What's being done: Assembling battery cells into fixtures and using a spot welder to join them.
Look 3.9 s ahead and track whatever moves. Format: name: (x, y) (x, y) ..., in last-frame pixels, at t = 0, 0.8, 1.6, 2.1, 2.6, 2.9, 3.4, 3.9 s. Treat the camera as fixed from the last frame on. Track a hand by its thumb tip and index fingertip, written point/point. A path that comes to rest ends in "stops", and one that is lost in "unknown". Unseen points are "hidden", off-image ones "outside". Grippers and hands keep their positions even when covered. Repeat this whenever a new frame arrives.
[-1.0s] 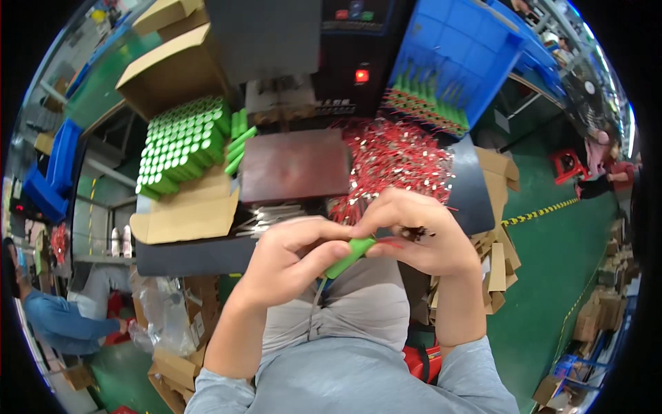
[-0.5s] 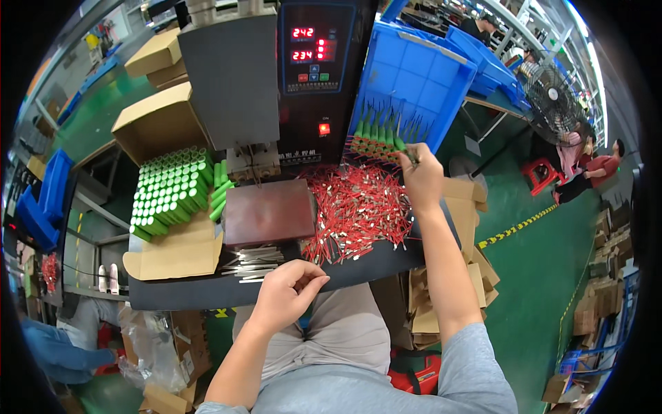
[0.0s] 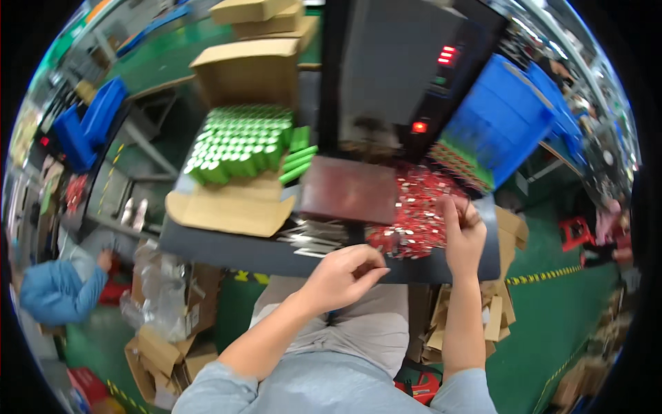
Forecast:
green cylindrical battery cell: hidden (222, 182) (347, 182) (361, 169) (365, 168) (365, 169) (366, 168) (355, 180)
bunch of metal strips: (464, 212) (414, 254) (422, 255) (434, 171) (419, 156) (418, 157) (419, 157) (456, 193)
single nickel strip: hidden (372, 245) (386, 248) (384, 171) (377, 156) (377, 156) (378, 155) (388, 181)
left hand: (381, 272)/(379, 266) (229, 186)/(220, 174) (356, 183)/(344, 170) (358, 182)/(358, 164) (361, 182)/(358, 160) (362, 184)/(359, 161) (361, 184)/(358, 162) (354, 196)/(358, 176)
right hand: (448, 202)/(442, 202) (380, 244)/(373, 235) (394, 240)/(390, 245) (396, 169)/(392, 181) (380, 157)/(383, 171) (381, 160)/(379, 171) (381, 161)/(376, 169) (419, 180)/(416, 186)

